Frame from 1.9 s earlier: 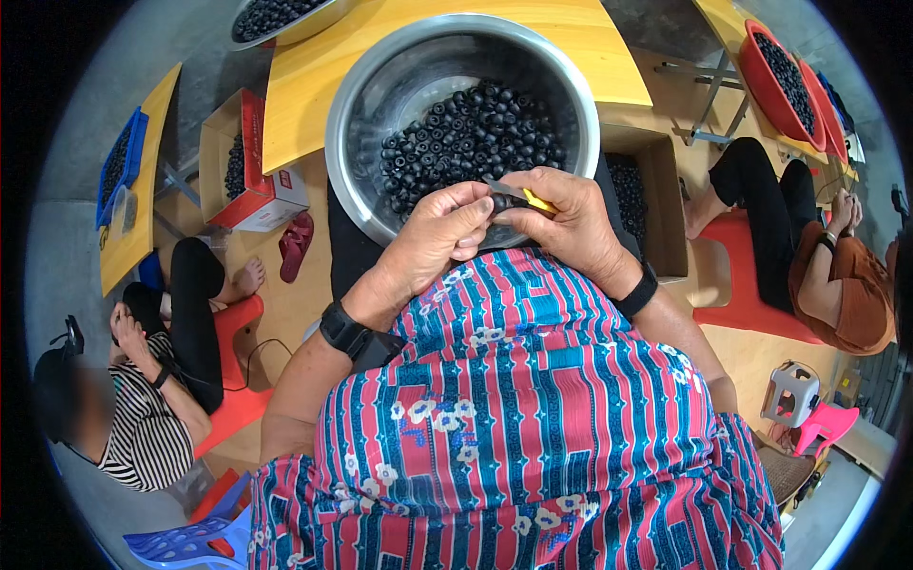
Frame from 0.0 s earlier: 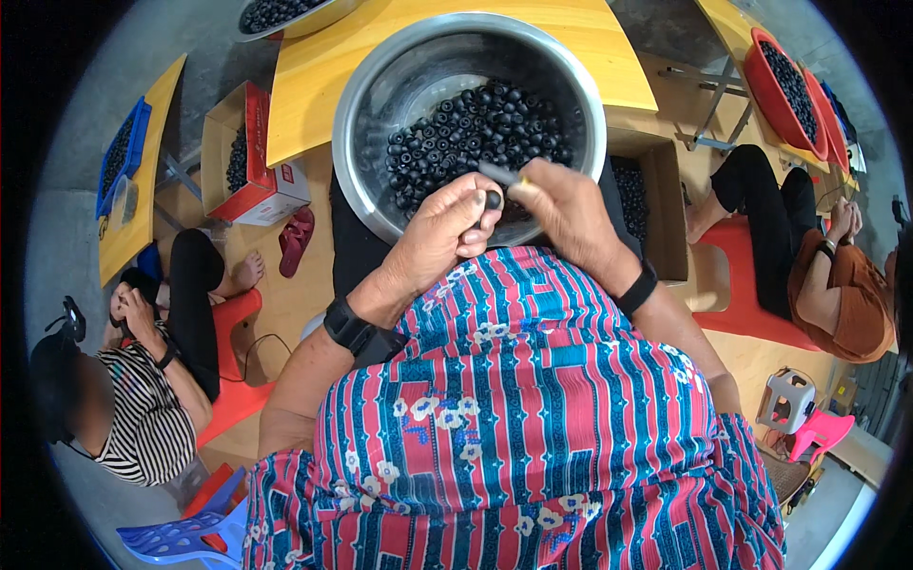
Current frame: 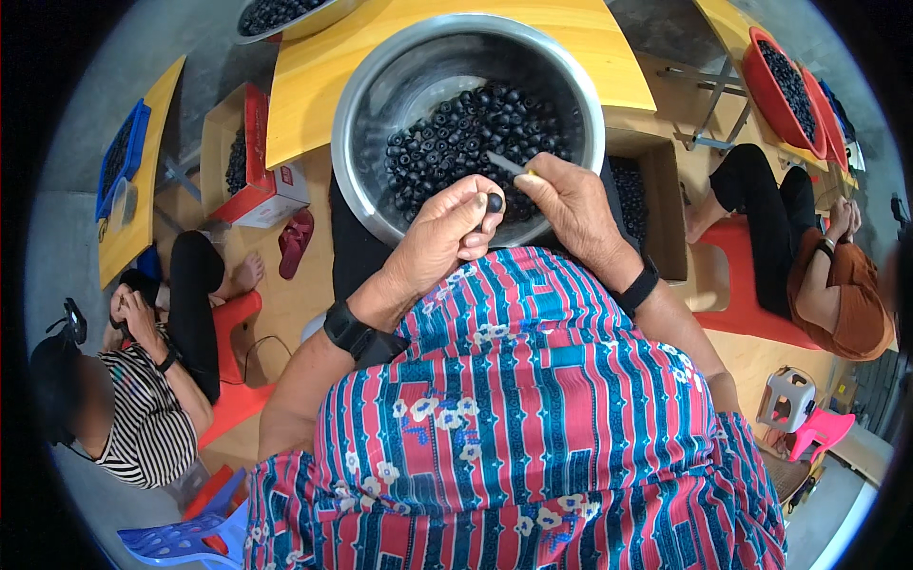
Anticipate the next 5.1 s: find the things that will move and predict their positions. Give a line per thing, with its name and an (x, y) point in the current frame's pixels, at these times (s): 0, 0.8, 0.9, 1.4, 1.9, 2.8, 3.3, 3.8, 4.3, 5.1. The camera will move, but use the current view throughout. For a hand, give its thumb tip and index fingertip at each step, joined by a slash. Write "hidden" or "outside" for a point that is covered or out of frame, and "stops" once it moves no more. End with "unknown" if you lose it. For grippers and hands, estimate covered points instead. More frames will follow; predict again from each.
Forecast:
yellow-handled utility knife: (525, 172) (514, 208) (512, 209) (517, 198) (513, 206) (544, 157) (571, 148) (565, 154) (560, 152) (536, 187)
small dark round fruit: (494, 202) (481, 190) (481, 189) (485, 190) (489, 192) (480, 181) hidden hidden hidden hidden
left hand: (481, 190)/(499, 203) (469, 182)/(493, 184) (466, 179)/(490, 183) (468, 179)/(489, 186) (481, 191)/(496, 196) (461, 177)/(489, 181) (505, 198)/(510, 192) (497, 209)/(511, 194) (494, 211)/(505, 197) (479, 188)/(503, 185)
right hand: (520, 182)/(530, 182) (503, 219)/(487, 174) (504, 221)/(487, 174) (501, 211)/(491, 172) (505, 220)/(523, 209) (540, 168)/(545, 177) (574, 159)/(563, 168) (567, 163)/(557, 171) (566, 162)/(554, 171) (510, 208)/(510, 176)

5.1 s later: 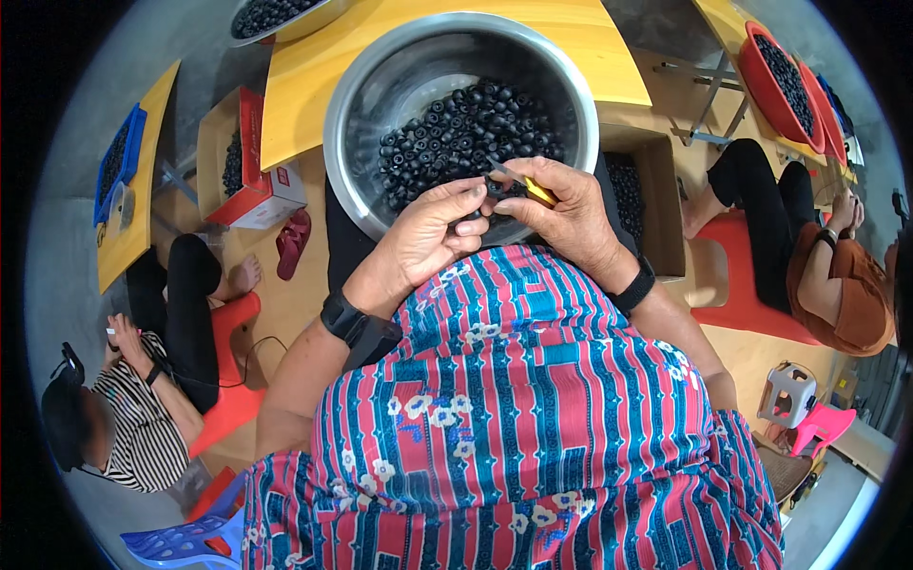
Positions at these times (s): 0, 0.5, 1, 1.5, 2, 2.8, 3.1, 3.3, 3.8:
yellow-handled utility knife: (528, 184) (518, 193) (522, 186) (519, 192) (520, 190) (508, 201) (508, 200) (507, 195) (520, 163)
left hand: (471, 187)/(495, 183) (479, 193)/(502, 200) (482, 200)/(496, 190) (485, 193)/(501, 194) (471, 184)/(493, 185) stops
right hand: (503, 206)/(502, 174) (499, 214)/(496, 191) (498, 213)/(498, 181) (500, 213)/(494, 180) (512, 202)/(519, 197) (499, 215)/(514, 201) (500, 213)/(514, 201) (497, 208)/(515, 198) (527, 165)/(521, 179)

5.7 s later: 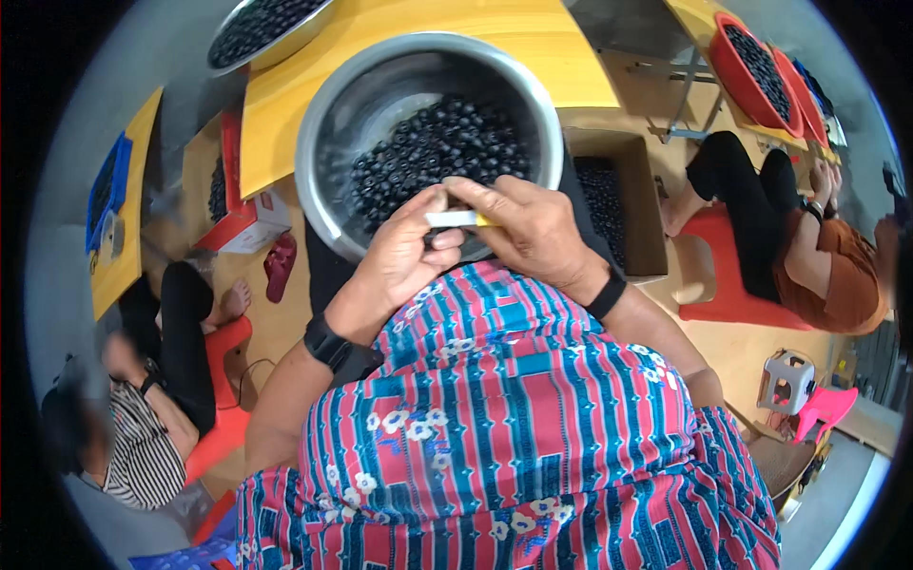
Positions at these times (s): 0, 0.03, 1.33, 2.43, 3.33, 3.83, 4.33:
yellow-handled utility knife: (478, 218) (477, 220) (484, 173) (510, 162) (518, 181) (527, 196) (535, 211)
left hand: (444, 195)/(460, 193) (441, 190)/(458, 191) (462, 113)/(495, 118) (422, 209)/(426, 195) (430, 143)/(442, 96) (414, 173)/(411, 142) (451, 185)/(451, 168)
right hand: (475, 223)/(456, 184) (476, 223)/(455, 184) (465, 188)/(477, 181) (487, 180)/(474, 177) (489, 204)/(489, 204) unknown

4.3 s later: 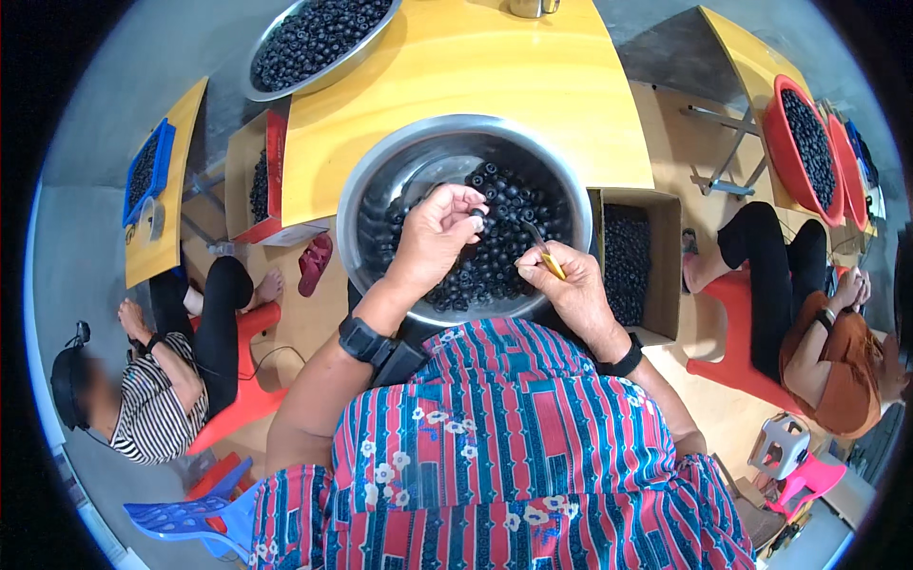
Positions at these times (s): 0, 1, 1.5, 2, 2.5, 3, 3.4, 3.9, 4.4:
yellow-handled utility knife: (546, 255) (573, 266) (546, 281) (526, 288) (530, 286) (531, 283) (531, 284) (531, 283) (543, 261)
small dark round fruit: (476, 215) (520, 277) (510, 268) (506, 276) (509, 277) (509, 276) (511, 276) (511, 277) (516, 285)
left hand: (478, 220)/(480, 205) (516, 280)/(526, 264) (505, 272)/(515, 258) (495, 279)/(506, 266) (497, 279)/(509, 269) (499, 279)/(511, 271) (500, 277)/(512, 272) (501, 280)/(513, 276) (509, 287)/(519, 283)
right hand: (524, 269)/(524, 269) (575, 268)/(557, 279) (543, 290)/(544, 279) (520, 301)/(529, 284) (522, 299)/(532, 284) (524, 296)/(534, 283) (524, 297)/(536, 283) (525, 296)/(534, 284) (541, 271)/(550, 269)

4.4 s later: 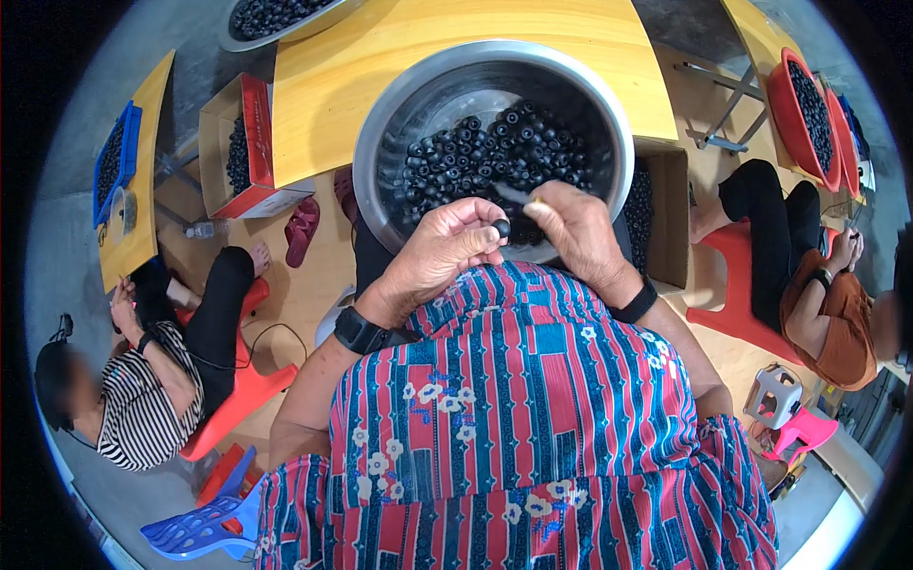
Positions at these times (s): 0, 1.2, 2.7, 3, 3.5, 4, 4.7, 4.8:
yellow-handled utility knife: (529, 199) (536, 219) (532, 202) (543, 200) (526, 226) (528, 214) stops
left hand: (494, 229)/(503, 224) (490, 212)/(506, 209) (492, 218)/(504, 219) (491, 209)/(505, 210) (489, 217)/(509, 208) (504, 229)/(501, 211) (487, 214)/(501, 209) (492, 217)/(509, 215)
right hand: (527, 211)/(537, 207) (518, 238)/(527, 217) (524, 214)/(539, 217) (529, 209)/(525, 191) (510, 237)/(499, 204) (508, 230)/(520, 220) (508, 232)/(510, 208) (509, 230)/(509, 206)

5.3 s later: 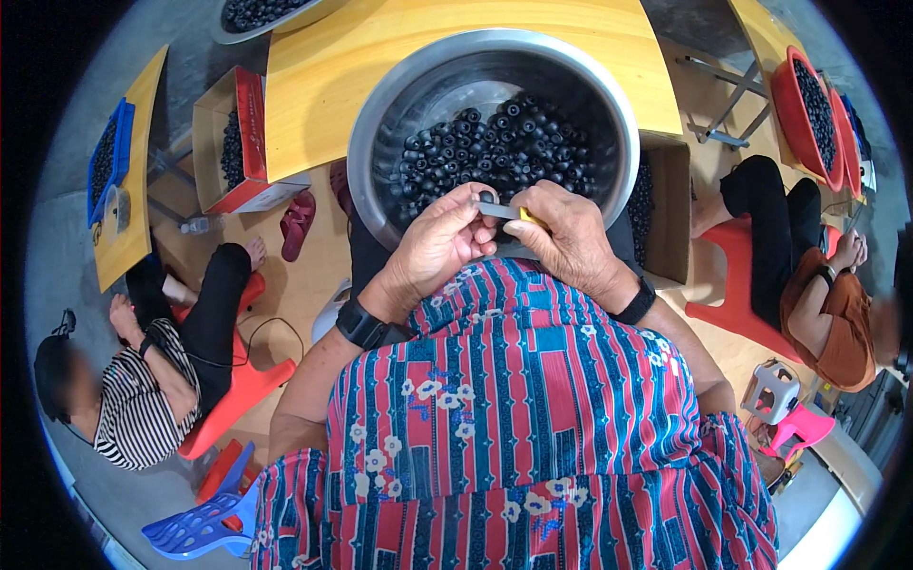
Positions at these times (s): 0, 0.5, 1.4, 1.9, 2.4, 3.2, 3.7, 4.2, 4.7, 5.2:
yellow-handled utility knife: (521, 214) (519, 215) (515, 218) (532, 187) (518, 217) (540, 185) (528, 224) (542, 232) (542, 214) (551, 206)
small dark round fruit: (486, 198) (491, 200) (492, 206) (488, 206) (490, 204) (496, 212) (503, 209) (503, 207) hidden hidden
left hand: (472, 193)/(495, 198) (481, 198)/(499, 201) (480, 205)/(501, 209) (480, 198)/(501, 207) (481, 201)/(499, 206) (487, 203)/(505, 213) (489, 212)/(512, 203) (488, 204)/(509, 207) (509, 195)/(519, 162) (499, 177)/(501, 166)
right hand: (508, 227)/(520, 213) (504, 229)/(518, 213) (501, 232)/(523, 218) (522, 202)/(529, 200) (503, 232)/(517, 216) (527, 200)/(537, 195) (516, 231)/(501, 199) (522, 229)/(521, 216) (523, 219)/(532, 213) (531, 217)/(540, 206)

